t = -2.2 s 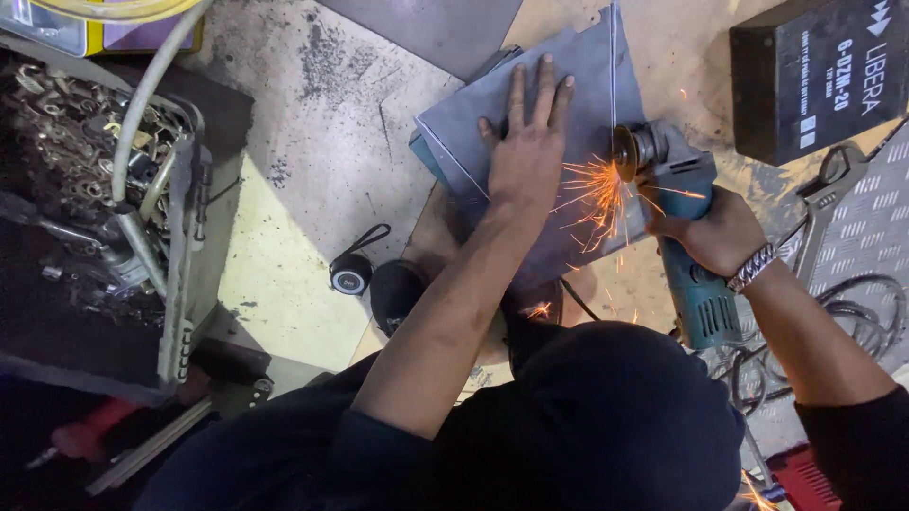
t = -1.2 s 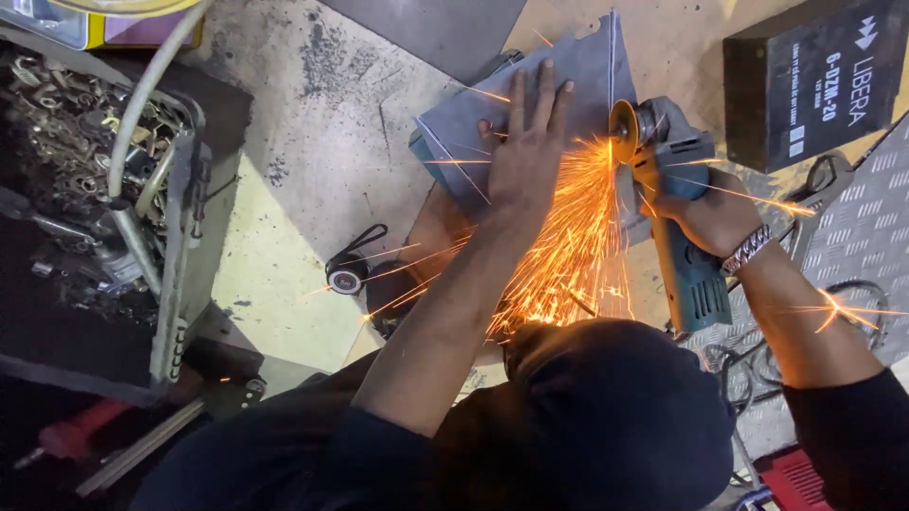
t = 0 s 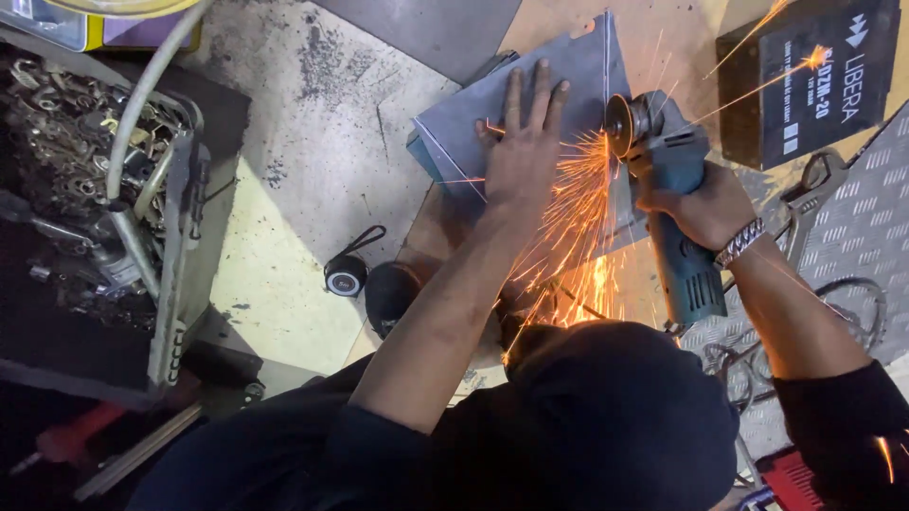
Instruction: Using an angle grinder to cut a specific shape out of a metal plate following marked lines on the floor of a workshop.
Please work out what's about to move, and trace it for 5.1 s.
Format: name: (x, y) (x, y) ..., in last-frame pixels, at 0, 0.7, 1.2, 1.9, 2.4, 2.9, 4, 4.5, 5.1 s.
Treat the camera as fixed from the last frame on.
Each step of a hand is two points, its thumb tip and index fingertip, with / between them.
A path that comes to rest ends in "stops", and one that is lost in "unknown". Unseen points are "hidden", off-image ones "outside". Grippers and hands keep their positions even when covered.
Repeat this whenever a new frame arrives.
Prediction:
teal angle grinder: (676, 199) (675, 204) (677, 187) (673, 196) (675, 187) (670, 210) (668, 239) stops
right hand: (648, 206)/(672, 191) (642, 187)/(651, 197) (652, 191)/(670, 179) (646, 199)/(663, 187) (648, 191)/(672, 182) (643, 215)/(674, 196) (639, 245)/(662, 233) (638, 248)/(660, 239) (637, 247)/(659, 240)

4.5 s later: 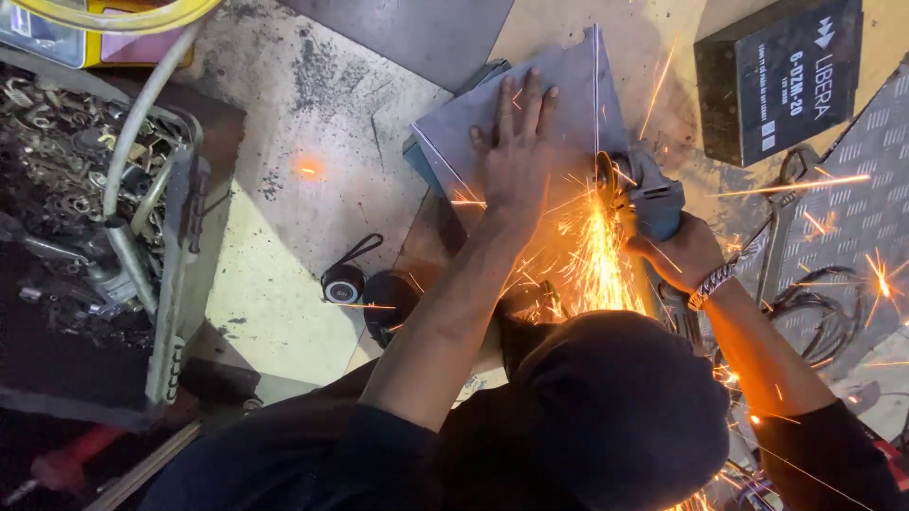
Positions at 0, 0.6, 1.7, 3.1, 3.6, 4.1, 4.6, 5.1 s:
teal angle grinder: (659, 238) (657, 240) (663, 260) (712, 204) (700, 276) (690, 298) (680, 300) (657, 188)
grey metal plate with marked lines: (528, 165) (528, 165) (586, 142) (599, 109) (612, 100) (608, 113) (587, 117) (593, 124)
left hand: (532, 143)/(551, 90) (528, 140)/(551, 84) (563, 177)/(561, 72) (523, 194)/(510, 139) (510, 197)/(554, 165) (539, 238)/(573, 183) (551, 236)/(577, 153) (555, 241)/(576, 165)
right hand: (633, 248)/(654, 239) (631, 248)/(653, 240) (671, 269)/(660, 234) (723, 209)/(711, 195) (701, 282)/(686, 254) (685, 309)/(686, 282) (663, 302)/(677, 279) (642, 182)/(648, 165)

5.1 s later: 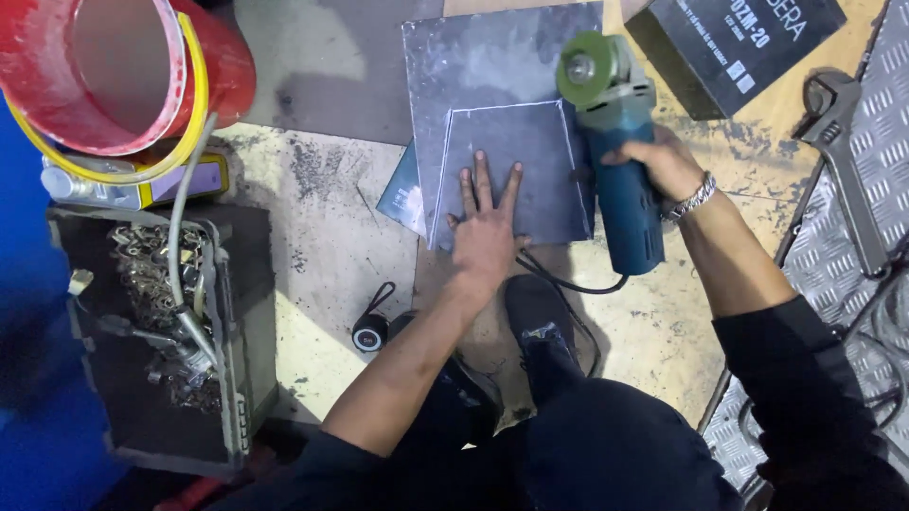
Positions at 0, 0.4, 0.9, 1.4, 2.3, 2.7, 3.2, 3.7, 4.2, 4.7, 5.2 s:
teal angle grinder: (622, 156) (635, 188) (667, 264) (659, 257) (653, 245) (653, 244) (653, 245) (656, 239) (655, 241) (647, 232) (652, 227)
grey metal plate with marked lines: (504, 125) (491, 136) (478, 138) stops
left hand: (529, 239)/(519, 163) (520, 228)/(516, 171) (512, 208)/(515, 153) (507, 224)/(518, 150) (505, 201)/(518, 153) (511, 201)/(521, 155) (517, 200)/(520, 155) stops
right hand: (597, 157)/(611, 136) (619, 199)/(635, 158) (644, 264)/(658, 242) (621, 264)/(649, 237) (614, 251)/(647, 230) (613, 247)/(643, 231) (622, 246)/(648, 233) (622, 243)/(648, 230) (623, 246)/(650, 232) (617, 237)/(638, 227) (624, 235)/(642, 221)

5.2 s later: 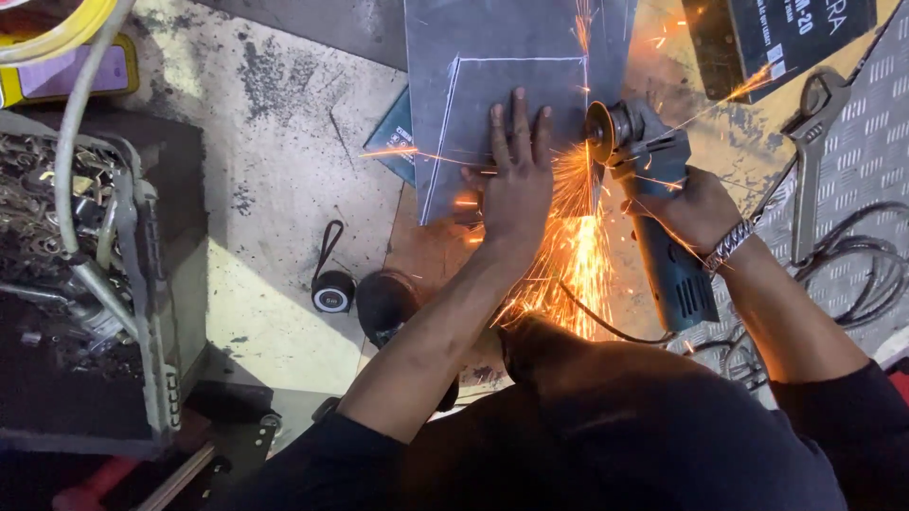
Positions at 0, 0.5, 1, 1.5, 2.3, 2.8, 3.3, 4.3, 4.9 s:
teal angle grinder: (662, 207) (665, 207) (662, 207) (661, 195) (662, 197) (662, 188) stops
left hand: (527, 163)/(542, 107) (514, 171)/(545, 107) (528, 162)/(542, 107) (524, 155)/(543, 105) (527, 154)/(545, 104) (532, 156)/(545, 108) (554, 161)/(544, 110) (531, 157)/(548, 105) (535, 154)/(544, 108)
right hand: (635, 212)/(649, 199) (635, 210)/(653, 204) (632, 211)/(649, 196) (617, 196)/(645, 186) (622, 197)/(655, 182) (620, 192)/(652, 174) (617, 191)/(646, 178) (626, 189)/(653, 180) (608, 185)/(644, 167)

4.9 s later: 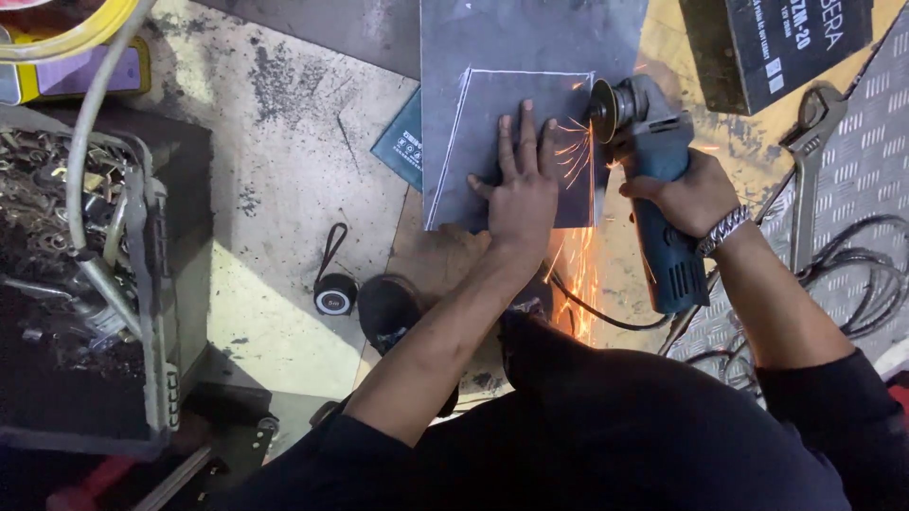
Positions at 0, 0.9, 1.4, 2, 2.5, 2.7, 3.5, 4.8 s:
teal angle grinder: (663, 190) (658, 191) (659, 182) (657, 183) (659, 178) (659, 178) (657, 174) (669, 165)
left hand: (541, 161)/(550, 117) (533, 163)/(550, 117) (535, 160)/(553, 117) (560, 163)/(551, 119) (534, 164)/(551, 117) (531, 163)/(551, 117) (533, 162)/(552, 115) (537, 205)/(548, 114)
right hand: (612, 192)/(647, 176) (623, 194)/(649, 180) (612, 188)/(647, 170) (612, 188)/(647, 171) (603, 184)/(641, 168) (612, 187)/(649, 169) (611, 182)/(650, 163) (661, 159)/(660, 152)

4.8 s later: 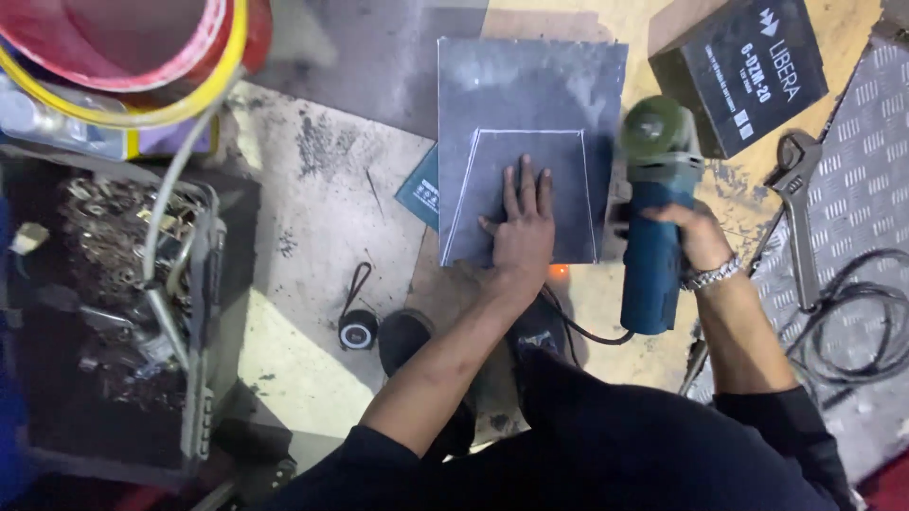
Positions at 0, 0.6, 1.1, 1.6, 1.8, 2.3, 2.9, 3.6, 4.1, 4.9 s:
teal angle grinder: (658, 216) (650, 225) (703, 251) (737, 244) (745, 246) (693, 269) (661, 223) (658, 218) (659, 211) (652, 217)
grey metal plate with marked lines: (528, 150) (528, 150) (532, 149) (542, 125) (489, 158) (504, 137) stops
left hand: (541, 252)/(545, 174) (539, 127)/(549, 84) (551, 95)/(549, 73) (548, 204)/(567, 187) (498, 250)/(525, 232) (560, 245)/(562, 221) (545, 234)/(555, 197) (546, 233)/(561, 194) (551, 233)/(541, 216) (534, 225)/(540, 186)
right hand: (649, 210)/(649, 205) (652, 228)/(650, 209) (716, 252)/(704, 245) (740, 243)/(716, 217) (746, 255)/(725, 223) (683, 268)/(684, 252) (638, 225)/(649, 202) (635, 222)/(650, 197) (638, 214)/(649, 195) (635, 220)/(639, 202)

